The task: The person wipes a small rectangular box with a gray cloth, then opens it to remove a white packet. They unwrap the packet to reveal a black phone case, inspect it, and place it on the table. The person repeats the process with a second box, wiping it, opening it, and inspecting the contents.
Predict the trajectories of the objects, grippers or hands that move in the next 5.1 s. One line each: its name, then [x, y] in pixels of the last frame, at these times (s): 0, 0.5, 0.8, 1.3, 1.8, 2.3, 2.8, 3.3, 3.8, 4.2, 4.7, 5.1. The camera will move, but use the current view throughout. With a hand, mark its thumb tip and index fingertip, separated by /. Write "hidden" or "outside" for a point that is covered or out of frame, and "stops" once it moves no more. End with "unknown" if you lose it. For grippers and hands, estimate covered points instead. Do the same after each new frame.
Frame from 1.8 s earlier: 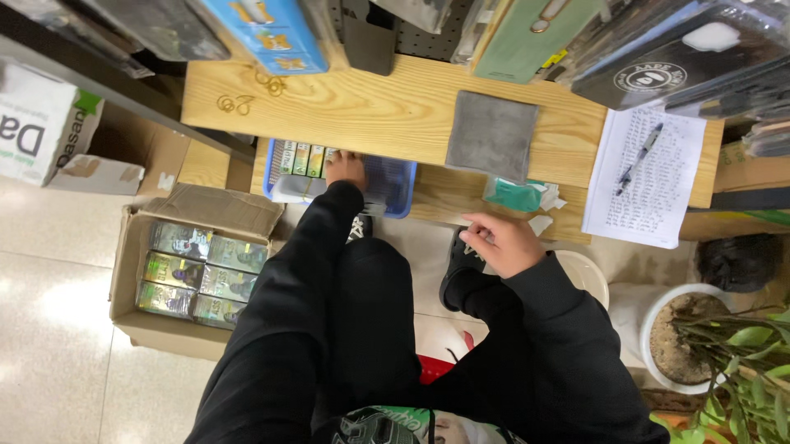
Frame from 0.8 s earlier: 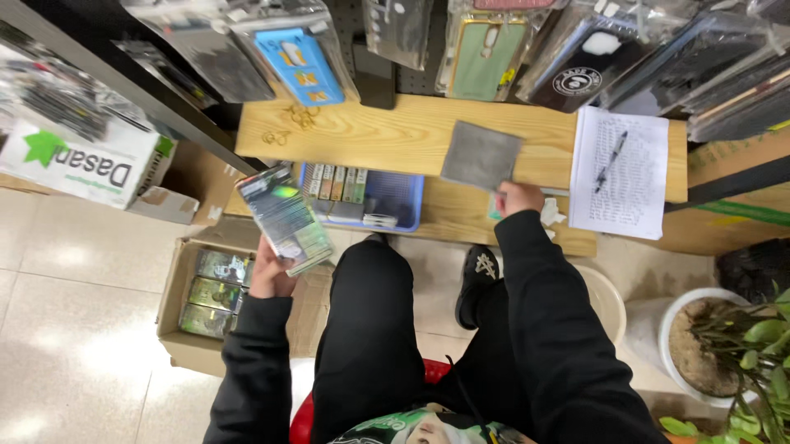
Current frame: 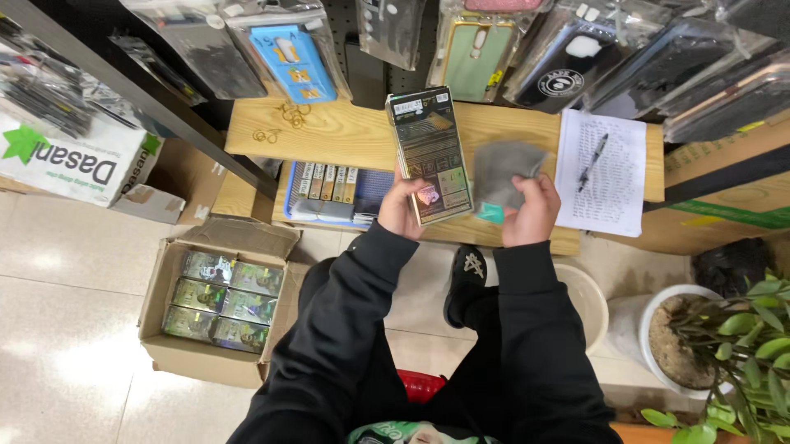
green screen protector box: [431, 154] [481, 197] [476, 208] [470, 209] [458, 174] [419, 164] [448, 207] [456, 206] [421, 159] [439, 179] [442, 158] [393, 159]
gray cloth: [506, 175] [475, 161] [488, 168] [481, 180] [505, 172] [510, 184] [473, 169] [479, 168] [438, 207] [513, 183] [442, 197] [452, 223]
left hand: [425, 189]/[414, 147] [466, 241]/[463, 188] [452, 244]/[469, 202] [446, 246]/[462, 206] [451, 194]/[439, 177] [416, 181]/[408, 166] [469, 235]/[460, 195] [450, 218]/[461, 197] [400, 178]/[410, 162] [439, 181]/[439, 158] [437, 178]/[452, 166] [381, 165]/[380, 144]
right hand: [518, 188]/[530, 199] [516, 180]/[513, 193] [522, 188]/[519, 201] [502, 185]/[505, 203] [511, 195]/[516, 204] [520, 194]/[532, 206] [467, 217]/[473, 172] [454, 211]/[476, 169] [422, 237]/[416, 214] [530, 190]/[532, 186] [428, 243]/[420, 201] [465, 235]/[462, 223]

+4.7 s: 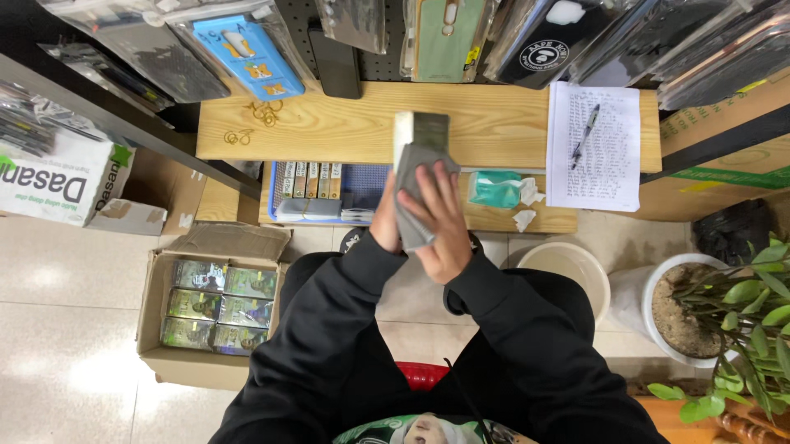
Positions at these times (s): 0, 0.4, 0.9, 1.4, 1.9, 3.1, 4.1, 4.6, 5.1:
green screen protector box: [421, 146] [370, 151] [435, 193] [379, 139] [438, 192] [382, 149] [385, 144] [420, 161] [414, 159]
gray cloth: [420, 191] [438, 215] [458, 161] [395, 206] [457, 150] [481, 196] [468, 210] [465, 206] [492, 191]
left hand: [417, 168]/[434, 153] [356, 158]/[356, 134] [430, 207]/[444, 179] [349, 158]/[407, 154] [433, 201]/[441, 173] [346, 154]/[377, 138] [373, 154]/[361, 127] [419, 172]/[394, 140] [416, 185]/[393, 147]
right hand: [412, 239]/[399, 195] [454, 225]/[451, 212] [435, 216]/[450, 160] [395, 274]/[367, 219] [450, 187]/[452, 139] [524, 180]/[504, 164] [495, 185]/[476, 170] [445, 201]/[451, 165] [504, 175]/[506, 168]

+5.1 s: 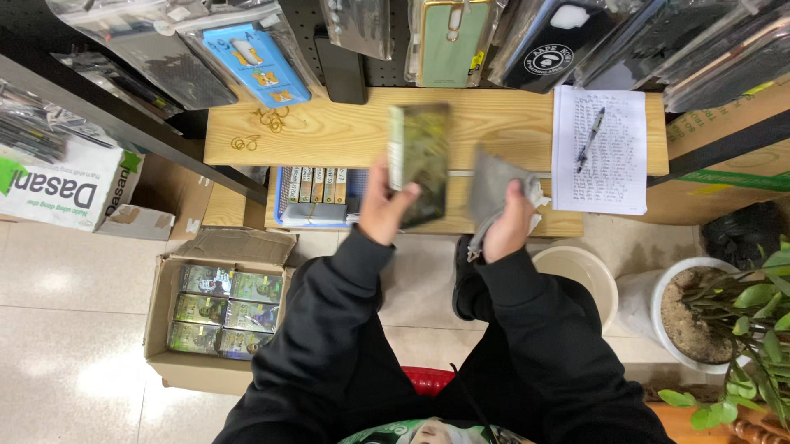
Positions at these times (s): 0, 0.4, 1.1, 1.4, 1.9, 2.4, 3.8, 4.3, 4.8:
green screen protector box: [418, 164] [444, 202] [380, 145] [393, 148] [456, 203] [460, 215] [460, 214] [456, 196] [371, 152]
gray cloth: [496, 195] [469, 163] [410, 215] [492, 194] [511, 193] [515, 200] [513, 191] [506, 173] [437, 242]
left hand: [420, 190]/[397, 152] [442, 214]/[446, 180] [359, 169]/[358, 140] [382, 171]/[385, 141] [456, 233]/[453, 200] [447, 228]/[464, 198] [454, 235]/[461, 207] [451, 224]/[448, 188] [371, 182]/[371, 163]
right hand: [508, 179]/[510, 172] [448, 216]/[450, 168] [417, 257]/[391, 234] [542, 190]/[524, 169] [529, 226]/[502, 172] [524, 203]/[506, 171] [528, 191]/[505, 164] [517, 196]/[496, 148] [444, 240]/[422, 211]

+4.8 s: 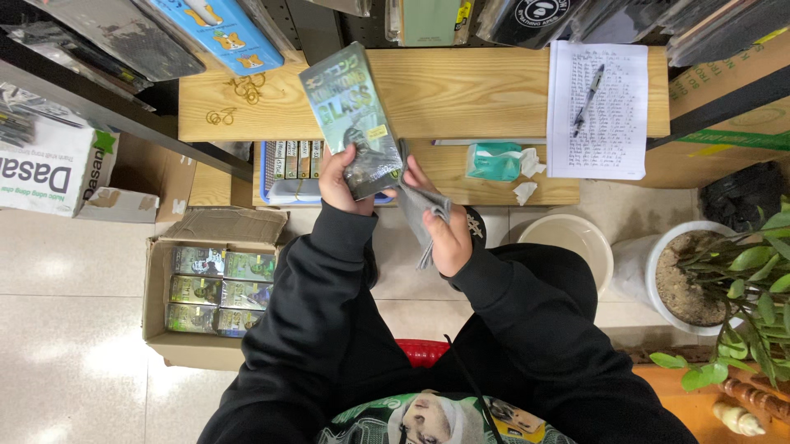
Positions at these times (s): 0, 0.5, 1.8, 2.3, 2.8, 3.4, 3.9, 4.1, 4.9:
green screen protector box: [352, 121] [374, 122] [353, 121] [407, 163] [355, 130] [440, 189] [369, 127] [382, 138] [358, 121]
gray cloth: [422, 215] [449, 194] [448, 182] [475, 175] [438, 192] [460, 144] [387, 218] [462, 175] [393, 201]
left hand: [354, 153]/[353, 132] [365, 152]/[358, 116] [380, 147]/[312, 104] [431, 210]/[409, 170] [387, 161]/[330, 126] [430, 175]/[426, 171] [354, 134]/[368, 139] [372, 139]/[372, 135] [339, 132]/[341, 128]
right hand: [430, 213]/[406, 182] [463, 171]/[452, 165] [484, 154]/[457, 143] [511, 160]/[464, 138] [476, 170]/[450, 159] [462, 193]/[446, 138] [418, 273]/[375, 236] [499, 160]/[470, 140] [407, 238]/[383, 205]

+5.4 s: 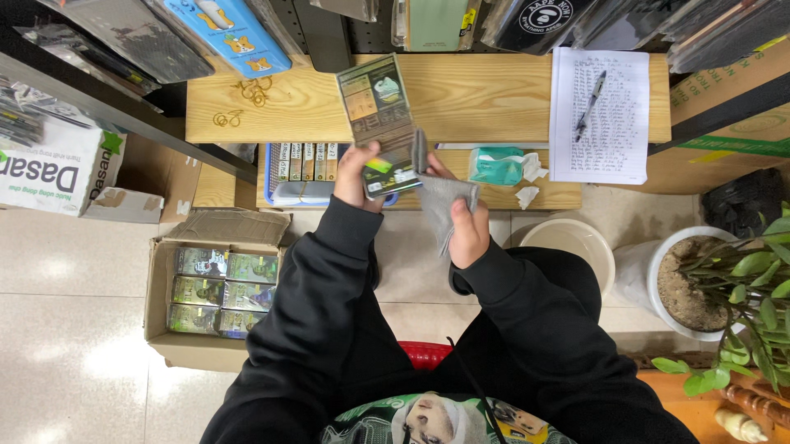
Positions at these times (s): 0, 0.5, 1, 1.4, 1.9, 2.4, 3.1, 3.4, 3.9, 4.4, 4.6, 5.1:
green screen protector box: [378, 126] [410, 145] [433, 184] [392, 128] [402, 139] [447, 207] [427, 203] [423, 122] [344, 121] [391, 140] [383, 141] [394, 156]
gray cloth: [442, 200] [504, 151] [444, 172] [395, 221] [507, 144] [473, 158] [456, 145] [424, 169] [390, 204] [457, 188] [463, 186] [470, 183]
left hand: [377, 158]/[375, 143] [421, 167]/[405, 128] [422, 169]/[449, 161] [361, 142]/[404, 130] [401, 161]/[400, 130] [453, 208]/[461, 178] [418, 184]/[444, 188] [389, 161]/[425, 170] [313, 141]/[351, 123] [423, 173]/[409, 188] [408, 174]/[371, 133] [422, 181]/[407, 157]
right hand: [459, 201]/[432, 174] [526, 166]/[519, 157] [425, 199]/[437, 151] [398, 270]/[370, 211] [518, 140]/[525, 147] [454, 215]/[486, 143] [436, 218]/[437, 154] [409, 237]/[395, 180] [412, 259]/[371, 217] [497, 157]/[449, 131] [493, 162]/[444, 125] [501, 164]/[462, 131]

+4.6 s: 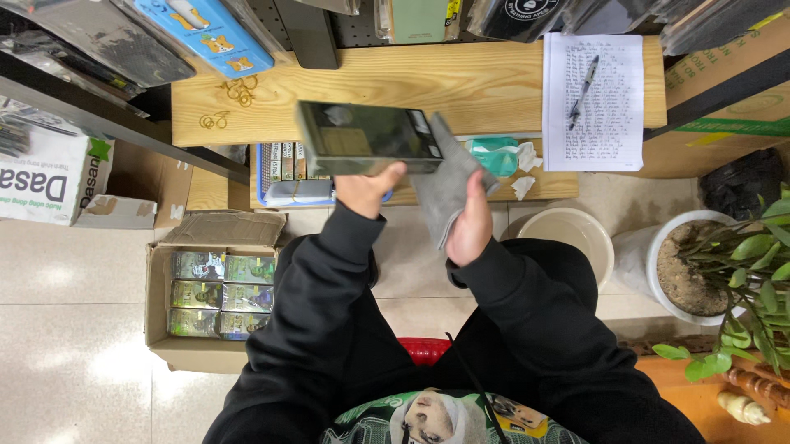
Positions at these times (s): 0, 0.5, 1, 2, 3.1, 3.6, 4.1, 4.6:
green screen protector box: [370, 138] [381, 153] [381, 153] [367, 159] [361, 144] [387, 152] [390, 155] [408, 159]
gray cloth: [451, 183] [458, 179] [457, 178] [435, 159] [498, 111] [500, 97] [505, 95] [502, 105]
left hand: [397, 170]/[358, 130] [410, 178]/[396, 154] [395, 197]/[369, 160] [356, 156]/[396, 147] [348, 153]/[357, 129] [373, 160]/[397, 152] [382, 162]/[405, 158] [385, 170]/[403, 151]
right hand: [479, 156]/[430, 120] [488, 158]/[448, 125] [497, 149]/[448, 124] [426, 196]/[428, 148] [523, 127]/[524, 137] [472, 124]/[487, 101] [476, 126]/[492, 103] [462, 121]/[468, 89]

